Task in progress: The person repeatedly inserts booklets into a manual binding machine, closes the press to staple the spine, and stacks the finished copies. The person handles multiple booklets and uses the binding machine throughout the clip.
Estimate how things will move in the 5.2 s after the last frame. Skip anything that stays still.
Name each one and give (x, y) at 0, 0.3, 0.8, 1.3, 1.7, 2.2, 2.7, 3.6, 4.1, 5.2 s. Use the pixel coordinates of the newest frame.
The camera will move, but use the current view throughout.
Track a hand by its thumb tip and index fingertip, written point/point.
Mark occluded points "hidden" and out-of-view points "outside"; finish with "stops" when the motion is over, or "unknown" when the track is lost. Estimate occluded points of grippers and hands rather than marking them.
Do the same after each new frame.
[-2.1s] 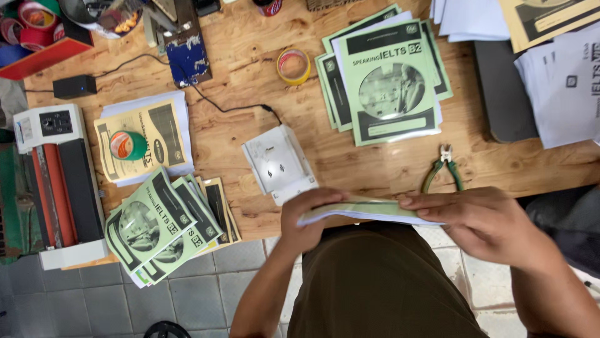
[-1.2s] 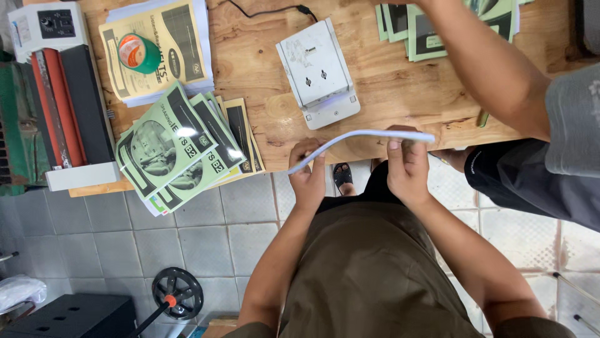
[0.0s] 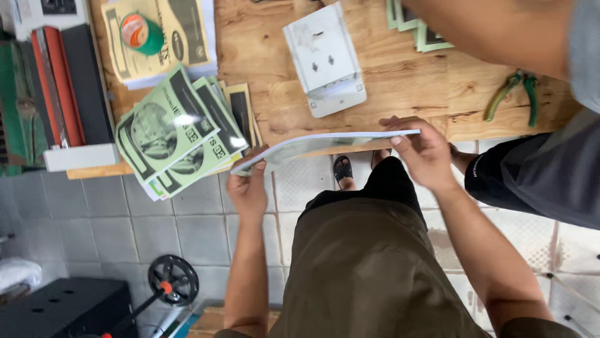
green Speaking IELTS B2 booklet: (323, 140) (315, 111) (277, 118) (249, 151) (241, 150) (312, 141) (317, 131) (336, 135) (334, 121) (323, 133)
left hand: (262, 158)/(258, 152) (273, 155)/(267, 152) (322, 166)/(268, 150) (310, 152)/(243, 149) (285, 168)/(221, 154) (291, 165)/(276, 155) (289, 145)/(282, 140) (278, 156)/(279, 144) (284, 148)/(272, 137) (282, 154)/(274, 143)
right hand: (394, 141)/(394, 134) (367, 126)/(367, 119) (312, 173)/(307, 177) (245, 167)/(212, 130) (275, 132)/(257, 128) (337, 140)/(338, 128) (337, 134)/(340, 121) (377, 140)/(370, 127) (383, 121)/(387, 108) (380, 123)/(399, 92)

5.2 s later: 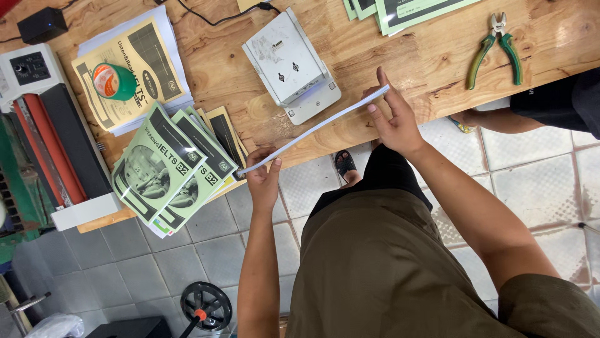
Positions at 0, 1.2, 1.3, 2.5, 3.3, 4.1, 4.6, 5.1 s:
green Speaking IELTS B2 booklet: (314, 130) (311, 131) (312, 131) (335, 101) (320, 121) (315, 120) (360, 82) (367, 72)
left hand: (279, 159)/(269, 151) (274, 160)/(269, 154) (275, 159)/(270, 153) (283, 119)/(285, 123) (267, 138)/(269, 140) (264, 138)/(265, 141) (298, 105)/(280, 99) (301, 95)/(285, 91)
right hand: (369, 106)/(382, 70) (371, 106)/(370, 81) (372, 105)/(368, 89) (365, 53)/(363, 55) (344, 101)/(340, 95) (343, 101)/(340, 95) (399, 61)/(393, 49) (404, 48)/(399, 36)

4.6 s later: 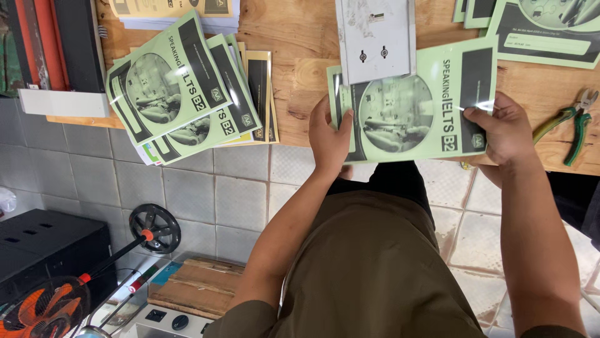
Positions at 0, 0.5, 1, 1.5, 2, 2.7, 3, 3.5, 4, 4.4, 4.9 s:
green Speaking IELTS B2 booklet: (411, 105) (422, 98) (351, 144) (154, 106) stops
green Speaking IELTS B2 booklet: (548, 28) (548, 28) (548, 28) (548, 28) (548, 28) outside (463, 86) (447, 129) (352, 138) (346, 144) (340, 122)
left hand: (350, 112)/(333, 94) (357, 101)/(340, 86) (277, 161)/(272, 148) (54, 211)/(24, 206) (415, 151)/(420, 124) (469, 76)/(447, 81) (419, 102)/(407, 85) (361, 155)/(364, 142) (295, 150)/(274, 130) (303, 166)/(260, 139) (345, 192)/(291, 153)
right hand: (467, 112)/(467, 97) (477, 100)/(478, 84) (391, 144)/(389, 130) (263, 156)/(264, 122) outside (598, 54)/(585, 48) (434, 148)/(424, 155) (507, 145)/(591, 129) (409, 160)/(427, 143) (389, 163)/(424, 142) (387, 167)/(383, 154)

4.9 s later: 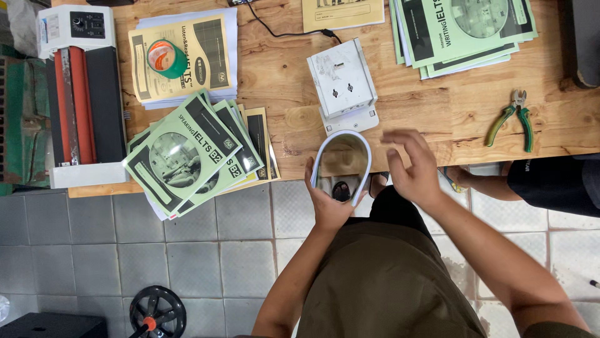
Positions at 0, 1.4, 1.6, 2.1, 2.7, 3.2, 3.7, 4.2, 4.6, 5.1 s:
green Speaking IELTS B2 booklet: (343, 134) (349, 145) (344, 149) (339, 162) (329, 170) (345, 154) (339, 158) (336, 161) (355, 159) (361, 139)
left hand: (361, 191)/(308, 164) (322, 162)/(318, 155) (319, 168)/(313, 159) (369, 186)/(346, 152) (288, 187)/(292, 174) (306, 177)/(291, 162) (303, 176)/(295, 169) (299, 177)/(296, 171) (308, 176)/(304, 171) (317, 143)/(314, 147)
right hand: (393, 150)/(387, 137) (377, 155)/(379, 147) (374, 161)/(374, 155) (371, 169)/(368, 162) (394, 178)/(392, 168) (409, 160)/(412, 147) (406, 155)/(411, 138) (405, 155)/(418, 129) (416, 150)/(415, 145) (408, 108)/(407, 113)

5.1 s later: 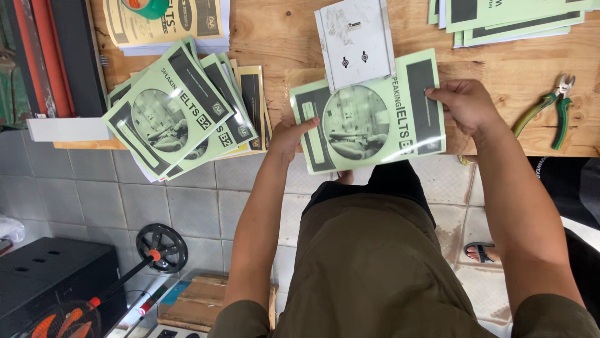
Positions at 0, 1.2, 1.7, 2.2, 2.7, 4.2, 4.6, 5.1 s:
green Speaking IELTS B2 booklet: (367, 115) (409, 98) (411, 93) (359, 128) (335, 113) (175, 127) stops
green Writing IELTS B2 booklet: (514, 11) (514, 11) (514, 11) (514, 11) (514, 11) (514, 11) (514, 11) outside
left hand: (317, 120)/(314, 122) (351, 108)/(328, 94) (347, 112)/(326, 98) (308, 147)/(311, 145) (285, 128)/(288, 126) (253, 173)/(245, 169) (438, 112)/(447, 101) (390, 136)/(394, 135)
right hand: (427, 91)/(425, 96) (473, 71)/(467, 67) (475, 62)/(470, 59) (417, 124)/(415, 102) (385, 103)/(384, 111) (400, 113)/(394, 105) (460, 17)/(440, 24) outside

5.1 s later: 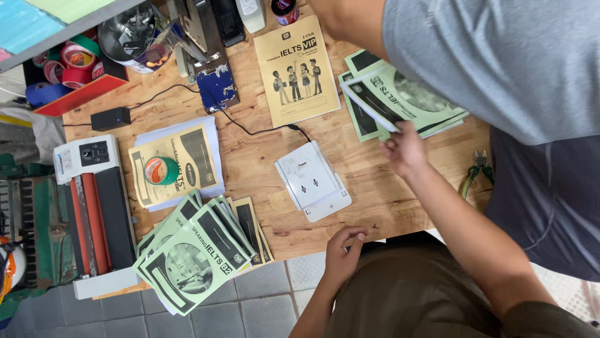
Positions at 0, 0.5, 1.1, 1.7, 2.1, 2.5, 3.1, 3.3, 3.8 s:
green Writing IELTS B2 booklet: (405, 96) (415, 187) (439, 238) (344, 254) (330, 240) (304, 239) (286, 245) (274, 281) (267, 283)
left hand: (361, 235)/(365, 231) (387, 227)/(398, 227) (383, 273)/(380, 258) (305, 264)/(290, 259) (291, 239)/(275, 230) (295, 268)/(264, 258) (331, 276)/(274, 267) (333, 277)/(272, 269) (334, 278)/(274, 264)
right hand: (396, 120)/(396, 125) (455, 228)/(443, 222) (482, 280)/(485, 274) (408, 250)/(421, 243) (381, 212)/(387, 197) (356, 239)/(364, 218) (328, 236)/(319, 229) (280, 305)/(256, 266) (279, 258)/(248, 252)

